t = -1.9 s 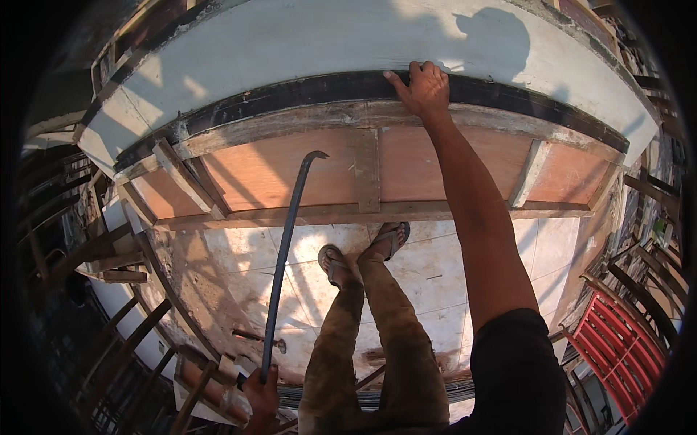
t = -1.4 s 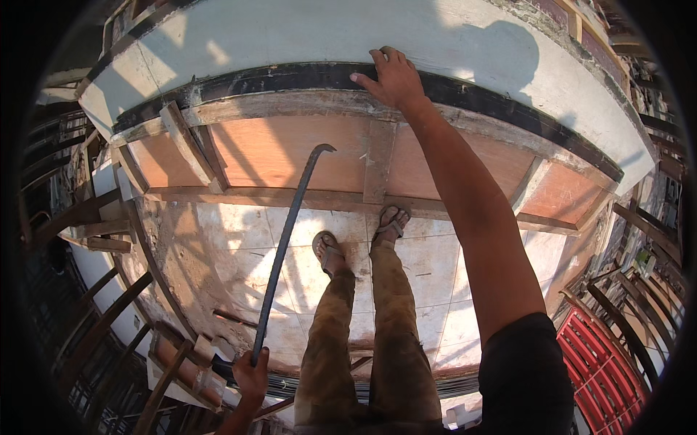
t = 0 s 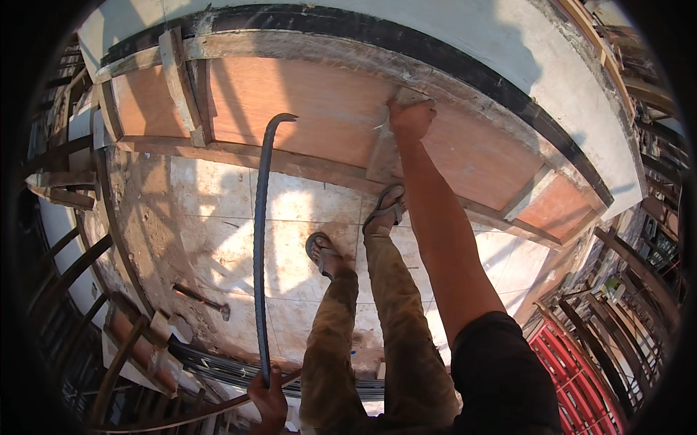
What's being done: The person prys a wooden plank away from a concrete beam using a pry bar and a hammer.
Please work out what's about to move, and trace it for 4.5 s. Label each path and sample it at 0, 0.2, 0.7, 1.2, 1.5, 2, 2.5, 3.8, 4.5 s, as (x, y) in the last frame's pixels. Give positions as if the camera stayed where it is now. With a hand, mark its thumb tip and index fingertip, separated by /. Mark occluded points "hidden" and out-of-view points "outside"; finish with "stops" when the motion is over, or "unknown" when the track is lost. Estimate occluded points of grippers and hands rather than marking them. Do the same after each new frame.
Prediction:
hooked steel pry bar: (259, 239) (264, 208) (215, 215) (271, 137) (358, 164) (328, 141) (314, 190) (465, 388) (485, 382)
long timber-framed plywood formwork panel: (383, 122) (386, 120) (392, 142) (407, 197) (418, 220) (423, 244) (389, 230) (440, 269) (434, 265)
left hand: (274, 367)/(276, 383) (265, 354)/(264, 371) (238, 371)/(244, 383) (226, 357)/(227, 364) (243, 342)/(230, 357) (238, 319)/(230, 338) (251, 363)/(245, 371) outside unknown
right hand: (388, 102)/(429, 104) (390, 101)/(428, 102) (388, 140)/(426, 144) (372, 199)/(423, 200) (365, 207)/(409, 209) (365, 236)/(397, 236) (373, 268)/(395, 261) (405, 267)/(412, 261) (398, 254)/(404, 255)

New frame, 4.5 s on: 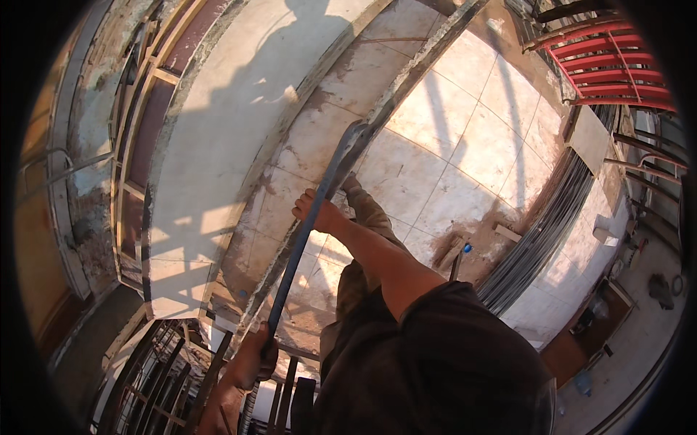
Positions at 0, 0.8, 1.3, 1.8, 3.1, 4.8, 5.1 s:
hooked steel pry bar: (304, 234) (323, 230) (317, 227) (296, 221) (281, 211) (340, 222) (335, 236)
long timber-framed plywood formwork panel: (327, 192) (340, 172) (331, 192) (329, 193) (332, 190) (317, 185) (303, 203)
left hand: (264, 319)/(265, 354) (278, 312)/(281, 343) (271, 311)/(274, 340) (238, 290)/(234, 326) (215, 267)/(205, 312) (316, 268)/(309, 277) (324, 305)/(326, 315)
right hand: (302, 215)/(303, 213) (306, 212)/(305, 211) (305, 214)/(306, 214) (307, 217)/(304, 212) (308, 215)/(305, 214) (316, 216)/(309, 210) (323, 223)/(312, 209)

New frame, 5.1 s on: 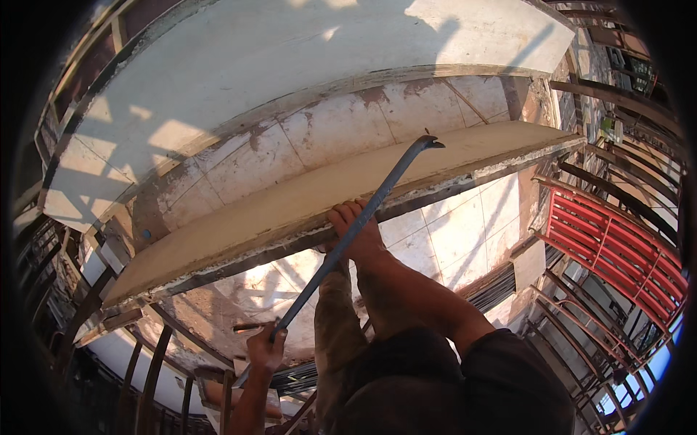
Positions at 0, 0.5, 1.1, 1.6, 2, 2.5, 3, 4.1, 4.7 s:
hooked steel pry bar: (333, 257) (220, 337) (297, 339) (295, 325) (301, 317) (262, 337) (282, 340) stops
long timber-framed plywood formwork panel: (321, 201) (266, 230) (270, 204) (272, 208) (281, 216) (284, 242) (260, 281) (211, 274) (212, 326)
left hand: (284, 328)/(277, 338) (277, 392)/(293, 395) (313, 342)/(331, 339) (316, 326)/(323, 328) (330, 324)/(328, 322) (284, 331)/(285, 324) (188, 310)/(196, 300) (200, 288)/(210, 292) (224, 351)/(240, 337)
right hand: (331, 237)/(331, 215) (336, 225)/(336, 201) (337, 213)/(334, 185) (347, 230)/(342, 189) (355, 243)/(350, 210) (351, 253)/(349, 237) (364, 263)/(358, 248) (274, 285)/(254, 271) (292, 346)/(263, 317)

